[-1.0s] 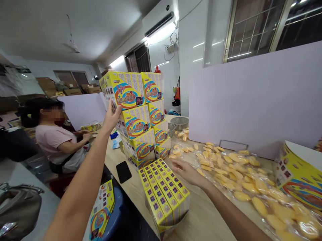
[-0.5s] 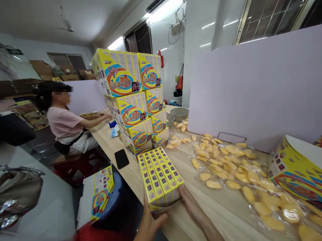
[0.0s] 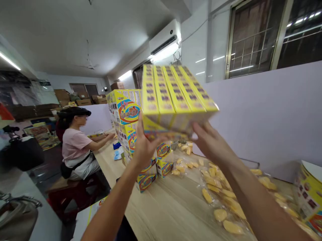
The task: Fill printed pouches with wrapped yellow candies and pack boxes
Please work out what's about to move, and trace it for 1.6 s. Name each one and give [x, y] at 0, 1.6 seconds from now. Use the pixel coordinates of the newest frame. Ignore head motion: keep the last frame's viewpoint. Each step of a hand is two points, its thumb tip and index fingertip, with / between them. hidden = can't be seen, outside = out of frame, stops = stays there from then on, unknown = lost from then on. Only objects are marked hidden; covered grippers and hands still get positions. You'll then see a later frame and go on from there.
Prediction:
yellow candy display box: [175, 100] [145, 68]
left hand: [166, 136]/[141, 112] [141, 55]/[130, 40]
right hand: [193, 122]/[188, 110] [172, 77]/[164, 80]

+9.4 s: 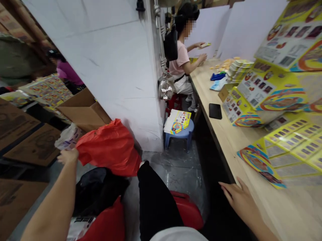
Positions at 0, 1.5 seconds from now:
yellow candy display box: [287, 153] [295, 150]
red plastic bag: [110, 149] [139, 130]
left hand: [79, 141]/[76, 140] [255, 125]/[258, 128]
right hand: [224, 188]/[219, 183] outside

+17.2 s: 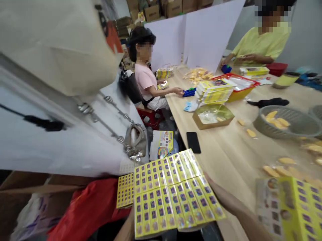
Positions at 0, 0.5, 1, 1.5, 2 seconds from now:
yellow candy display box: [292, 209] [292, 209] [292, 209] outside [206, 202]
pair of yellow candy display boxes: [174, 193] [118, 194] [127, 190] [166, 179] [166, 179]
right hand: [202, 172]/[190, 173] [143, 178]/[137, 185] [213, 192]/[217, 183] outside [215, 201]/[216, 182]

